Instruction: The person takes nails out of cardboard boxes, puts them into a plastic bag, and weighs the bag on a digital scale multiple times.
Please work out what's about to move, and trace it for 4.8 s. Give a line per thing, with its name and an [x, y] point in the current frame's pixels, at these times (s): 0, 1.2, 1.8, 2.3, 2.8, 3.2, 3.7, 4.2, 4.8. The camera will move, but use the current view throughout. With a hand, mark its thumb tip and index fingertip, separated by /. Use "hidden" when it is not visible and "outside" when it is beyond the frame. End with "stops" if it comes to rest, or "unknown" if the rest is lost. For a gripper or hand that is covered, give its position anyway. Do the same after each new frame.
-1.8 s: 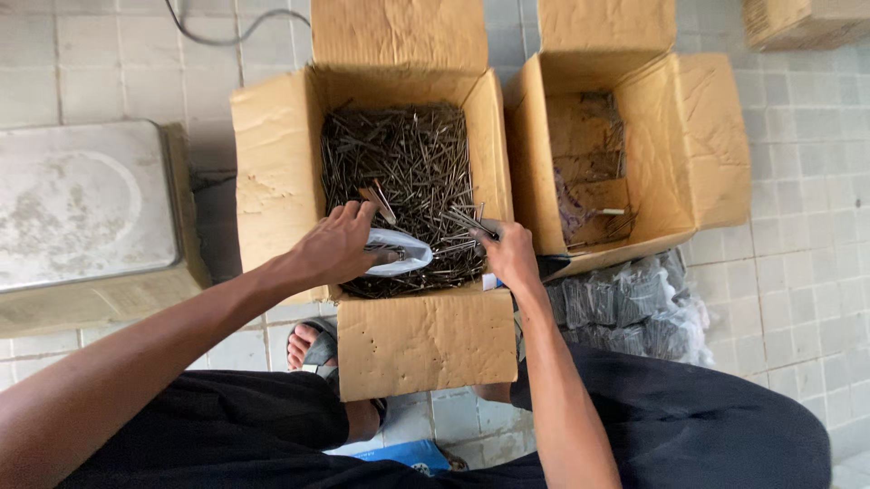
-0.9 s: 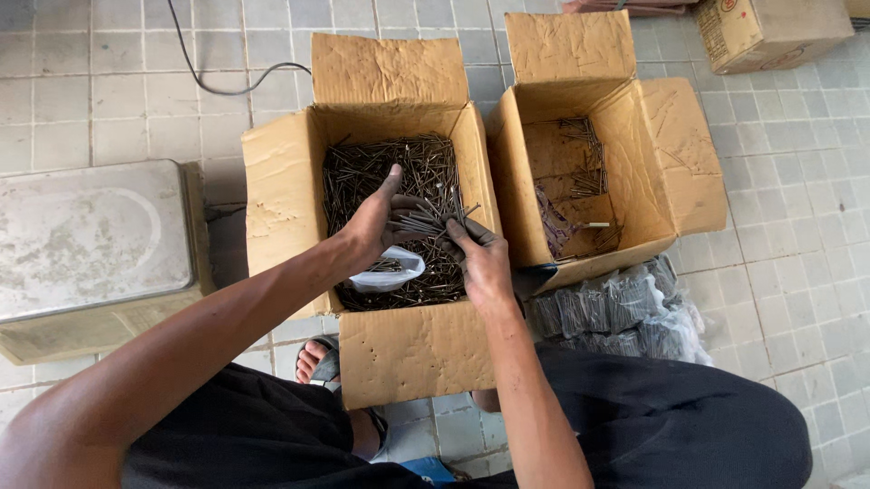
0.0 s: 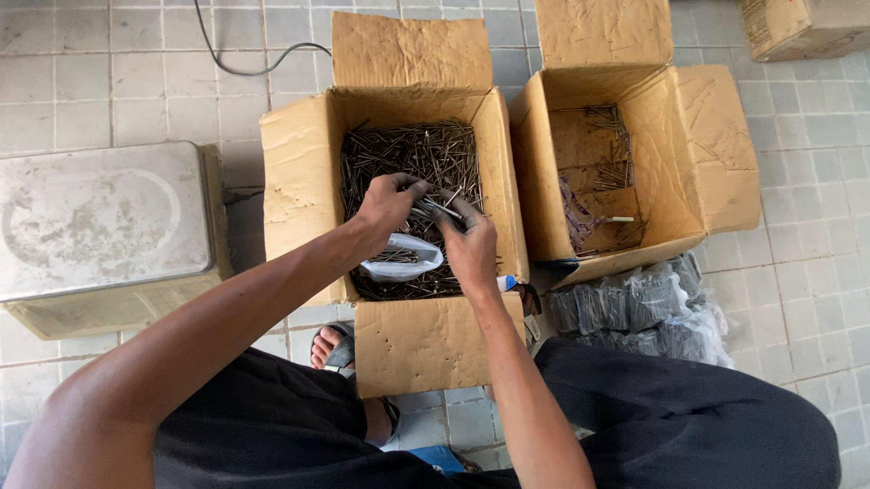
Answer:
translucent plastic bag: [404, 258] [404, 258] [404, 258] [390, 256] [399, 256] [407, 264] [409, 259] [276, 257] outside
handful of nails: [438, 208] [427, 220] [419, 224] hidden hidden hidden hidden hidden hidden
left hand: [425, 183]/[424, 183] [419, 189]/[412, 184] [414, 204]/[416, 192] [372, 253]/[368, 237] [369, 258]/[367, 241] [382, 261]/[374, 241] [379, 259]/[376, 248] [227, 234]/[239, 241] outside
right hand: [436, 208]/[435, 193] [410, 232]/[415, 239] [410, 224]/[408, 237] [412, 262]/[396, 241] [392, 260]/[395, 262] [418, 258]/[434, 234] [438, 265]/[434, 255] [354, 222]/[354, 229] [49, 232]/[80, 238]

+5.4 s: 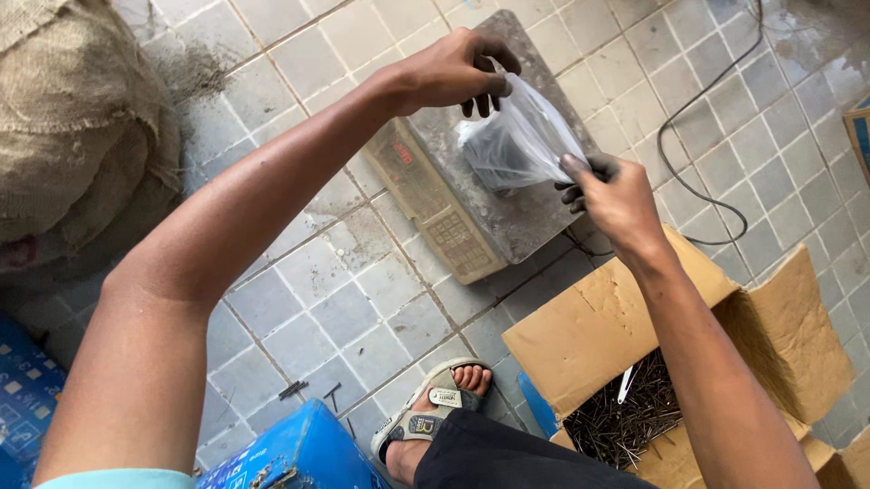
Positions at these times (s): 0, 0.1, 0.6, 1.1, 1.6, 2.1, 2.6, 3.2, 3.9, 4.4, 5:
translucent plastic bag: [517, 140] [513, 138] [515, 143] [515, 143] [515, 143] [515, 143] [515, 143] [509, 140] [509, 145] [509, 148] [548, 177]
left hand: [506, 88]/[516, 81] [492, 83]/[495, 85] [396, 82]/[400, 85] [407, 89]/[411, 95] [425, 91]/[426, 97] [433, 87]/[434, 84] [455, 86]/[453, 73] [507, 97]/[504, 80] [507, 93]/[507, 87] [490, 100]/[506, 100] [534, 125]/[545, 124]
right hand: [563, 159]/[561, 173] [577, 162]/[567, 171] [587, 241]/[582, 232] [589, 240]/[584, 230] [588, 239]/[582, 227] [588, 240]/[588, 223] [583, 228]/[584, 214] [564, 166]/[556, 161] [542, 163]/[543, 182] [544, 161]/[541, 173] [594, 189]/[591, 199]

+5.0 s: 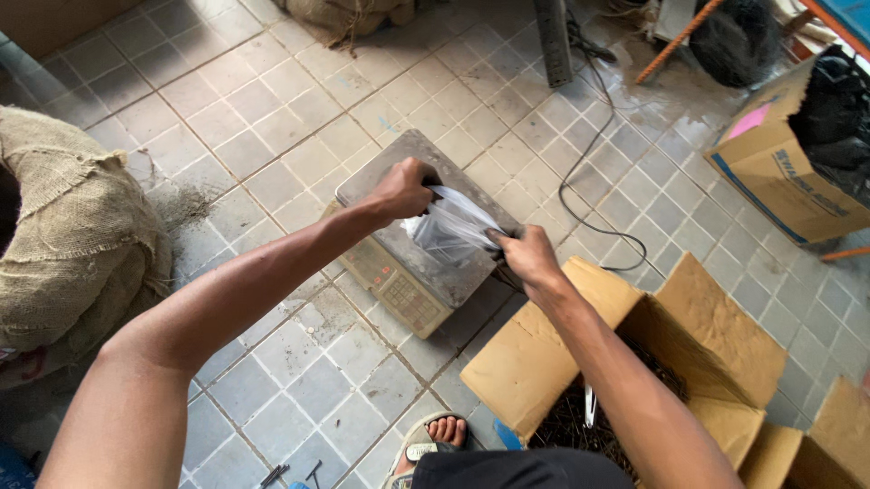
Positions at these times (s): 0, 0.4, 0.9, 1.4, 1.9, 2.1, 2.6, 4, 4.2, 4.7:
translucent plastic bag: [453, 227] [494, 250] [434, 211] [430, 211] [442, 219] [490, 253] [675, 457] [586, 451] [587, 454] [594, 460]
left hand: [433, 194]/[441, 192] [475, 206]/[479, 205] [413, 170]/[424, 169] [415, 180]/[414, 172] [424, 189]/[435, 186] [476, 222]/[485, 219] [646, 408]/[631, 401] [574, 423]/[568, 418] [579, 426]/[573, 420] [585, 434]/[584, 424]
right hand: [487, 229]/[490, 238] [528, 245]/[526, 256] [464, 215]/[462, 226] [452, 205]/[468, 212] [475, 220]/[476, 235] [536, 261]/[543, 284] outside/[732, 488] outside [647, 487]/[648, 473] [623, 379]/[624, 362]

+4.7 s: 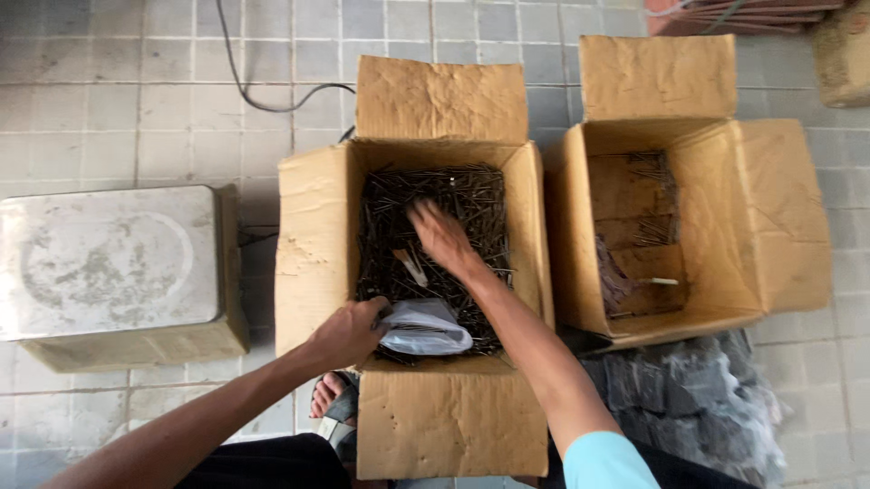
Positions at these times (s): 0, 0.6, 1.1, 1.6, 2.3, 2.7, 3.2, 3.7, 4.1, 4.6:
handful of nails: hidden hidden hidden hidden [455, 219] [489, 247] [474, 262] [464, 297] [421, 316] hidden
left hand: [385, 326]/[389, 313] [385, 324]/[389, 309] [384, 322]/[387, 307] [386, 321]/[387, 309] [391, 327]/[394, 304] [439, 262]/[431, 277] [450, 215]/[485, 232] [475, 253]/[462, 252] [405, 327]/[380, 303] [398, 321]/[398, 307]
right hand: [419, 227]/[409, 213] [411, 223]/[410, 207] [426, 212]/[434, 217] [418, 218]/[413, 213] [459, 228]/[462, 222] [498, 256]/[500, 248] [474, 274]/[470, 260] [452, 307]/[443, 290] [425, 331]/[415, 314] [441, 337]/[430, 322]

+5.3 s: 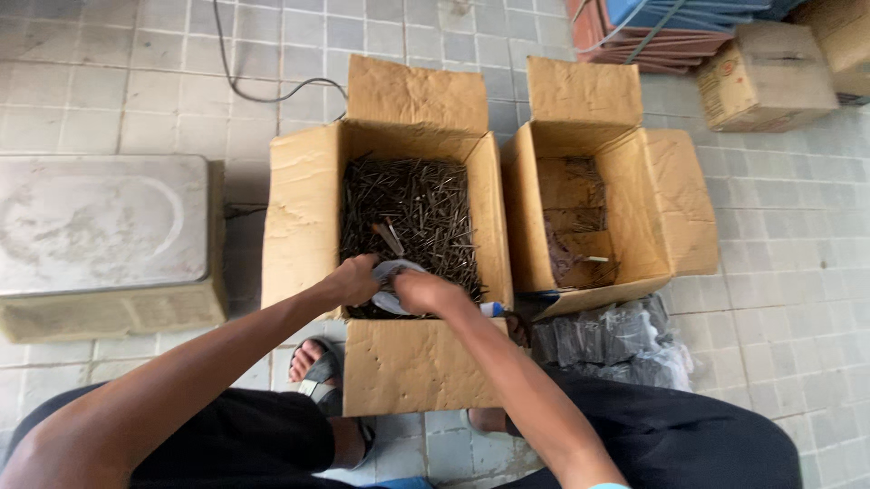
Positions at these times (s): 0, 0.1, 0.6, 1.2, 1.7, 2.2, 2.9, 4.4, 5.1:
translucent plastic bag: [393, 285] [402, 284] [405, 281] [407, 280] [411, 276] [412, 277] [414, 276] [429, 286] [429, 286]
left hand: [376, 283]/[378, 258] [380, 280]/[378, 265] [376, 277]/[377, 255] [382, 277]/[379, 256] [382, 275]/[380, 256] [384, 276]/[381, 254] [383, 275]/[381, 254] [398, 249]/[392, 238] [494, 183]/[479, 200]
right hand: [400, 295]/[402, 301] [425, 271]/[402, 260] [453, 289]/[449, 259] [455, 290]/[450, 263] [453, 276]/[450, 267] [447, 270]/[451, 272] [451, 271]/[452, 274] [486, 237]/[481, 237] [481, 216]/[478, 214]

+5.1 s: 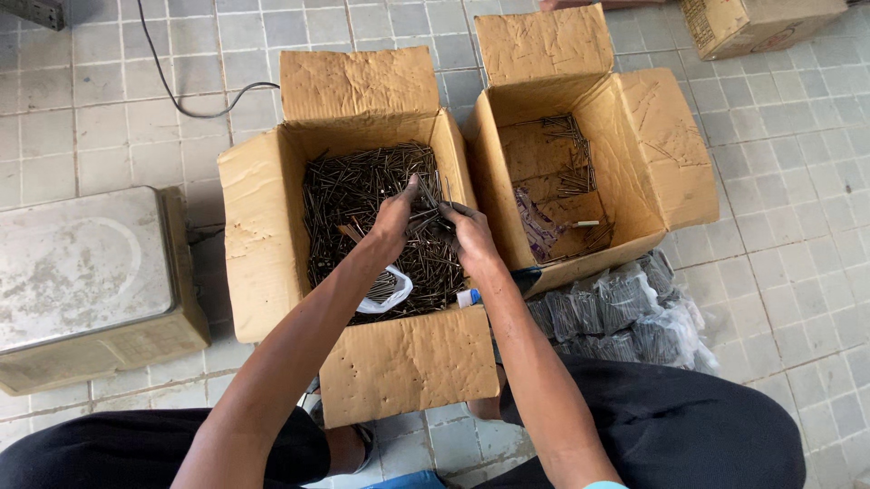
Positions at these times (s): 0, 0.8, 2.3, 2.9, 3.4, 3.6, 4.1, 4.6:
translucent plastic bag: [385, 289] [385, 289] [385, 289] [385, 289] [385, 289] [385, 289] [385, 289] [365, 294]
handful of nails: [430, 213] [428, 219] [424, 222] [426, 236] [432, 235] [433, 231] [417, 231] [352, 280]
left hand: [427, 169]/[425, 187] [429, 196]/[425, 192] [401, 180]/[418, 194] [417, 187]/[422, 198] [449, 208]/[431, 180] [443, 281]/[433, 189] [411, 269]/[402, 195] [345, 287]/[345, 268]
right hand: [435, 202]/[434, 200] [421, 222]/[417, 215] [410, 232]/[408, 220] [413, 227]/[415, 222] [419, 222]/[415, 217] [423, 217]/[423, 212] [401, 234]/[402, 221] [365, 289]/[355, 270]

